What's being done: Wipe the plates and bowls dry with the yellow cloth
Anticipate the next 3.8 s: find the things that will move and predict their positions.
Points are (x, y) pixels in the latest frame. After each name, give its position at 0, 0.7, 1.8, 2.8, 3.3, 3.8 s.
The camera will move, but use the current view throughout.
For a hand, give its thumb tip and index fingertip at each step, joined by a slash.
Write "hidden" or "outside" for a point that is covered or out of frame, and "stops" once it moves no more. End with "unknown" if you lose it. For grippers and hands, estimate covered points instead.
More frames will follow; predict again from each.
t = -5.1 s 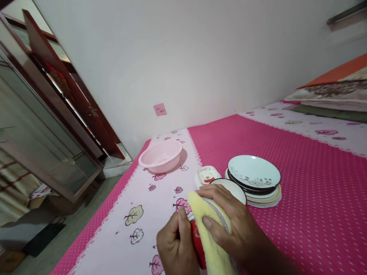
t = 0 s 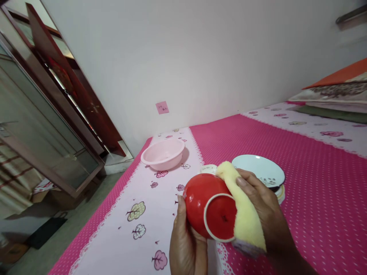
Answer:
red bowl with white inside: (209, 206) (197, 199) (180, 199) (206, 198) (196, 196) (183, 198)
yellow cloth: (244, 212) (223, 191) (205, 203) hidden hidden hidden
left hand: (183, 196)/(185, 186) (177, 200)/(183, 183) (165, 204)/(177, 191) (208, 226)/(215, 219) (193, 217)/(195, 231) (174, 200)/(182, 214)
right hand: (235, 176)/(229, 175) (224, 195)/(219, 173) (210, 218)/(200, 208) unknown

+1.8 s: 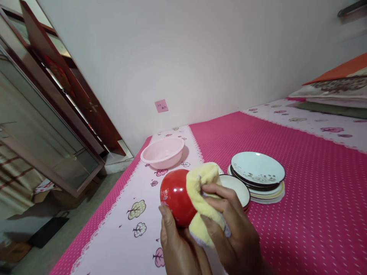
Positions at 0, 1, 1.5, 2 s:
red bowl with white inside: (179, 197) (204, 195) (195, 193) (182, 195)
left hand: (164, 202)/(176, 189) (207, 223)/(214, 216) (192, 214)/(195, 228) (173, 197)/(181, 211)

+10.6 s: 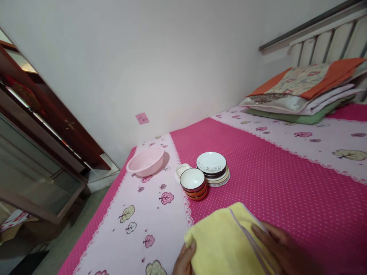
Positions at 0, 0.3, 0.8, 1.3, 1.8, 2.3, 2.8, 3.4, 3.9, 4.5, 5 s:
yellow cloth: (227, 244) (221, 226) (220, 226) (222, 225) (222, 224) (227, 214) (232, 210) (230, 208) (232, 214) (242, 232) (240, 248)
right hand: (252, 225)/(244, 225) (241, 205)/(236, 202) (240, 216)/(235, 211) (218, 222)/(208, 212) (214, 238)/(207, 214) (234, 220)/(224, 205) (243, 213)/(237, 201) (245, 208)/(238, 201) (244, 207)/(239, 201) (244, 216)/(235, 216) (239, 207)/(233, 210)

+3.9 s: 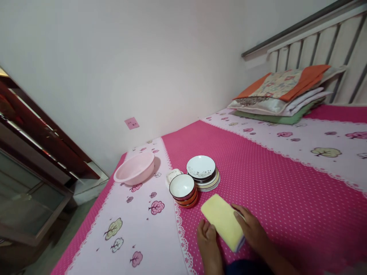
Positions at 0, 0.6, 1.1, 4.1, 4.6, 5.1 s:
yellow cloth: (224, 222) (232, 243) (230, 263) (196, 166) stops
left hand: (215, 221)/(208, 216) (233, 243)/(229, 229) (239, 266)/(219, 239) unknown
right hand: (236, 213)/(230, 206) (233, 225)/(226, 225) (226, 217)/(222, 220) (190, 168)/(189, 162) (190, 166)/(190, 161) (202, 170)/(202, 171)

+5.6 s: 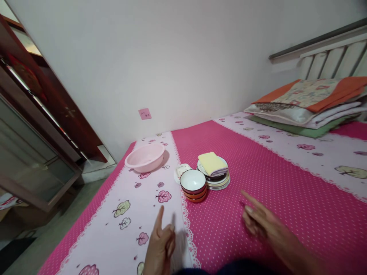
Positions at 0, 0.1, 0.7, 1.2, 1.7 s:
left hand: (173, 222)/(165, 210) (170, 218)/(151, 202) (170, 227)/(165, 201) (174, 231)/(169, 205) (180, 196)/(175, 195)
right hand: (244, 207)/(240, 193) (240, 206)/(246, 181) (238, 207)/(225, 186) (238, 212)/(224, 192) (226, 209)/(221, 204)

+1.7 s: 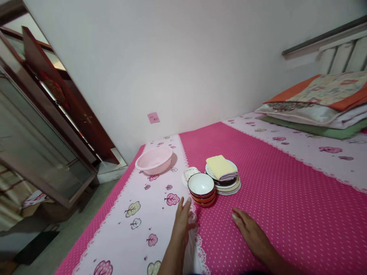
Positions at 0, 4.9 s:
stack of small white dishes: (190, 175) (190, 189)
left hand: (188, 199)/(183, 197) (184, 192)/(186, 194)

